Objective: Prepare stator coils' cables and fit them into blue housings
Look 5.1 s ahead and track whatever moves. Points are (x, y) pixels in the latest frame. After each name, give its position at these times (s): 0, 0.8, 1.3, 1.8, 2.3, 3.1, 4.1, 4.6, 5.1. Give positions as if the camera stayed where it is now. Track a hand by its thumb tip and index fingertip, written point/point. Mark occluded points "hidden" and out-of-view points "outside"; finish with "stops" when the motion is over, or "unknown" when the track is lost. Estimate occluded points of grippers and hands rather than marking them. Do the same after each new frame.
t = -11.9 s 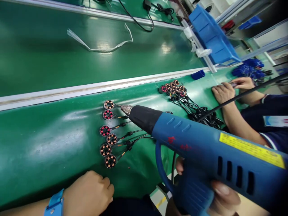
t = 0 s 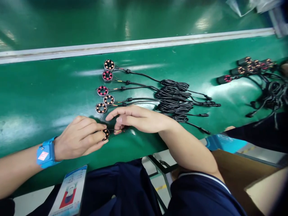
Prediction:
copper stator coil with black cable: (101, 109) (99, 116) (101, 123) (100, 125) stops
copper stator coil with black cable: (108, 100) (108, 100) (108, 100) (110, 101) (107, 106) (101, 107) (99, 107) (99, 107) (96, 108)
left hand: (104, 138)/(104, 135) (99, 119)/(99, 111) (102, 127)/(102, 117) (106, 109)/(108, 101) (107, 112)/(108, 106) (104, 114)/(99, 110) (102, 113)/(98, 109) (103, 116)/(99, 111) (104, 95)/(100, 85)
right hand: (118, 121)/(108, 123) (121, 116)/(108, 110) (123, 125)/(105, 111) (128, 107)/(119, 93) (117, 110)/(117, 108) (129, 104)/(126, 104) (125, 105)/(119, 103) (125, 108)/(118, 104) (112, 101)/(102, 87)

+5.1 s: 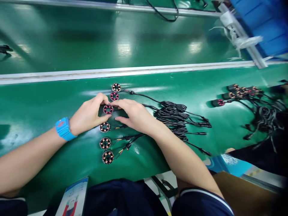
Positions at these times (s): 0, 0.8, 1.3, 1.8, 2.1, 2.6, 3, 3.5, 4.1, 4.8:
pink stator coil with black cable: (108, 109) (106, 112) (104, 118) stops
pink stator coil with black cable: (114, 96) (114, 96) (114, 97) (113, 102) (116, 103) (109, 108) stops
copper stator coil with black cable: (116, 88) (116, 88) (116, 88) (116, 88) (116, 88) (116, 88) (115, 91) (118, 95) (118, 95) (112, 95)
left hand: (111, 113)/(108, 104) (107, 118)/(108, 113) (115, 103)/(114, 98) (114, 109)/(113, 105) (116, 110)/(113, 106) (114, 101)/(113, 96) (120, 97)/(116, 93) (121, 102)/(119, 92) (121, 102)/(117, 98) (119, 97)/(117, 97)
right hand: (118, 119)/(111, 106) (126, 120)/(117, 105) (133, 105)/(130, 100) (126, 111)/(122, 104) (124, 110)/(124, 108) (132, 101)/(130, 92) (133, 100)/(127, 88) (132, 104)/(127, 88) (128, 105)/(125, 88) (127, 104)/(124, 86)

